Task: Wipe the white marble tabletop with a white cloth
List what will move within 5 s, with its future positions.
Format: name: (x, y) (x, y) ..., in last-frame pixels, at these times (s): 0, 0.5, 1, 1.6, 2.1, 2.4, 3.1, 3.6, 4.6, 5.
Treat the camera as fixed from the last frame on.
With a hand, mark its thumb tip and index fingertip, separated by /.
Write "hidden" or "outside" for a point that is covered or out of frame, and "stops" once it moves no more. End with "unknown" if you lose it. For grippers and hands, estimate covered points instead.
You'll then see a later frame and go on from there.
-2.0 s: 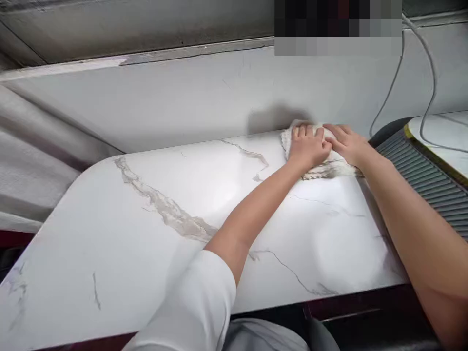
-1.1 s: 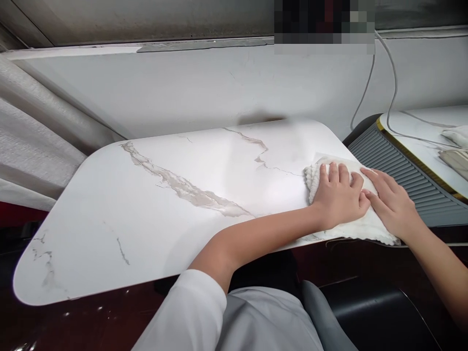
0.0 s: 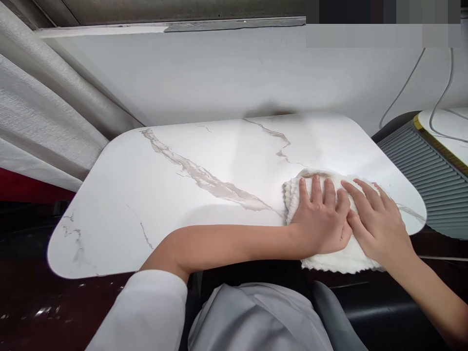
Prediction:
white cloth: (334, 220) (315, 185) (297, 143) (290, 132) (288, 130) (277, 131) (278, 142) (285, 175) (270, 216) (257, 193)
left hand: (346, 218)/(341, 188) (322, 178)/(318, 158) (302, 132)/(303, 124) (293, 116)/(294, 112) (290, 117)/(291, 112) (277, 118)/(279, 112) (279, 130)/(278, 122) (289, 163)/(288, 149) (269, 203)/(274, 183) (254, 179)/(257, 164)
right hand: (346, 208)/(340, 184) (324, 169)/(317, 155) (307, 129)/(303, 120) (297, 117)/(295, 108) (295, 117)/(294, 108) (283, 117)/(282, 110) (284, 129)/(283, 119) (294, 160)/(293, 145) (275, 202)/(272, 179) (261, 177)/(256, 161)

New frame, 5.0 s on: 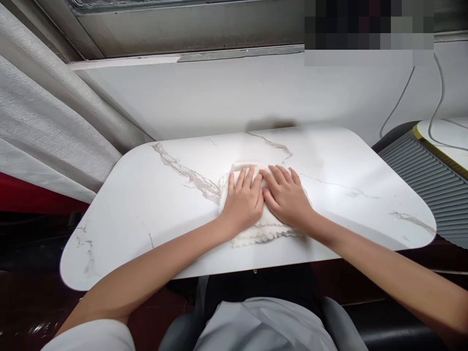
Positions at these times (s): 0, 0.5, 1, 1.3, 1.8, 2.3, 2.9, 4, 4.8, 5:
white cloth: (261, 204) (247, 163) (245, 149) (245, 144) (238, 144) (227, 149) (230, 192) (192, 236) (188, 163) (188, 155)
left hand: (259, 190)/(261, 175) (242, 150)/(248, 144) (241, 136)/(245, 132) (239, 132)/(244, 129) (231, 131)/(236, 128) (221, 137)/(227, 132) (226, 181)/(231, 171) (181, 221)/(192, 204) (181, 151)/(183, 144) (182, 145)/(183, 136)
right hand: (265, 188)/(259, 173) (252, 150)/(247, 144) (249, 136)/(245, 131) (248, 133)/(245, 128) (240, 132)/(238, 129) (231, 137)/(228, 133) (233, 185)/(230, 169) (183, 238)/(188, 205) (187, 156)/(191, 143) (186, 149)/(189, 138)

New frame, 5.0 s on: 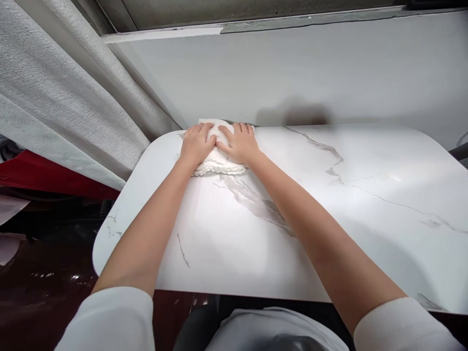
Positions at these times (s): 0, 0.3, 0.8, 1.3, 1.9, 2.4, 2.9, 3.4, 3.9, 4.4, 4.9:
white cloth: (216, 148) (215, 144) (203, 143) (180, 147) (172, 157) (154, 193) (142, 236) (137, 247) (146, 222) (168, 170) (181, 148)
left hand: (212, 136)/(213, 126) (211, 131)/(212, 122) (198, 128)/(199, 123) (173, 131)/(175, 124) (166, 142)/(170, 135) (152, 176)/(158, 162) (134, 215)/(142, 193) (126, 227)/(136, 204) (140, 203)/(146, 186) (162, 155)/(167, 146) (175, 133)/(180, 129)
right hand: (217, 142)/(220, 128) (215, 136)/(219, 124) (202, 133)/(207, 123) (175, 143)/(181, 129) (167, 156)/(175, 139) (151, 197)/(162, 169) (126, 250)/(145, 205) (121, 270)/(135, 220) (140, 221)/(150, 196) (166, 160)/(169, 150) (180, 139)/(182, 132)

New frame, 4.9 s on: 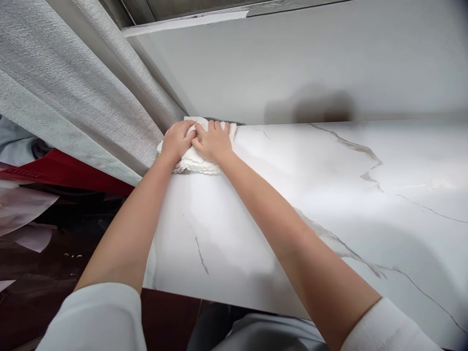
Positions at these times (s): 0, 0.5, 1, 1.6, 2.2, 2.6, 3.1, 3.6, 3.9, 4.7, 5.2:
white cloth: (197, 145) (218, 140) (232, 142) (220, 183) (209, 253) (235, 272) (269, 269) (258, 168) (263, 148) (303, 142) (315, 170)
left hand: (192, 130)/(197, 126) (210, 123)/(214, 120) (228, 128)/(230, 121) (214, 167)/(217, 154) (199, 233)/(205, 206) (225, 253)/(228, 219) (263, 245)/(265, 214) (252, 151)/(258, 143) (254, 131)/(259, 127) (295, 125)/(295, 120) (309, 154)/(306, 142)
right hand: (197, 137)/(198, 129) (216, 129)/(216, 122) (232, 134)/(233, 125) (217, 177)/(221, 163) (203, 253)/(208, 219) (232, 273)/(231, 234) (268, 262)/(260, 224) (259, 159)/(255, 144) (265, 135)/(260, 128) (307, 127)/(299, 121) (320, 158)/(310, 145)

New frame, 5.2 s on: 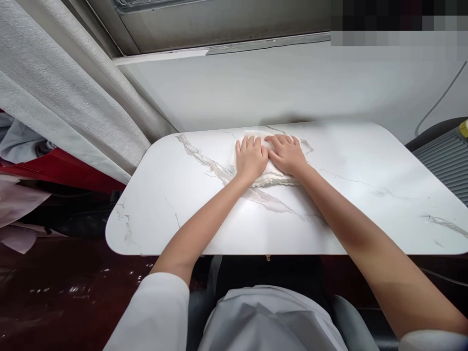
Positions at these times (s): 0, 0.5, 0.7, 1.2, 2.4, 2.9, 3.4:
white cloth: (268, 159) (273, 207) (277, 219) (317, 242) (304, 159) (303, 139) (312, 139)
left hand: (261, 146)/(261, 139) (267, 192)/(264, 175) (271, 203)/(265, 183) (309, 233)/(299, 202) (307, 146)/(305, 137) (301, 125)/(301, 120) (311, 124)/(308, 119)
right hand: (268, 149)/(264, 141) (273, 192)/(265, 177) (277, 202)/(269, 184) (314, 228)/(299, 199) (314, 144)/(303, 138) (308, 124)/(299, 119) (316, 122)/(307, 117)

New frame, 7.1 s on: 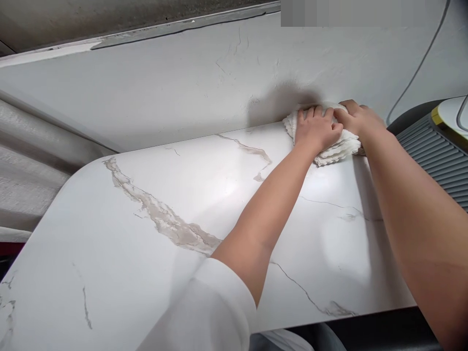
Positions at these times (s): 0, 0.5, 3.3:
white cloth: (324, 135) (325, 137) (287, 176)
left hand: (334, 121)/(335, 118) (334, 127)/(331, 116) (292, 171)/(288, 150)

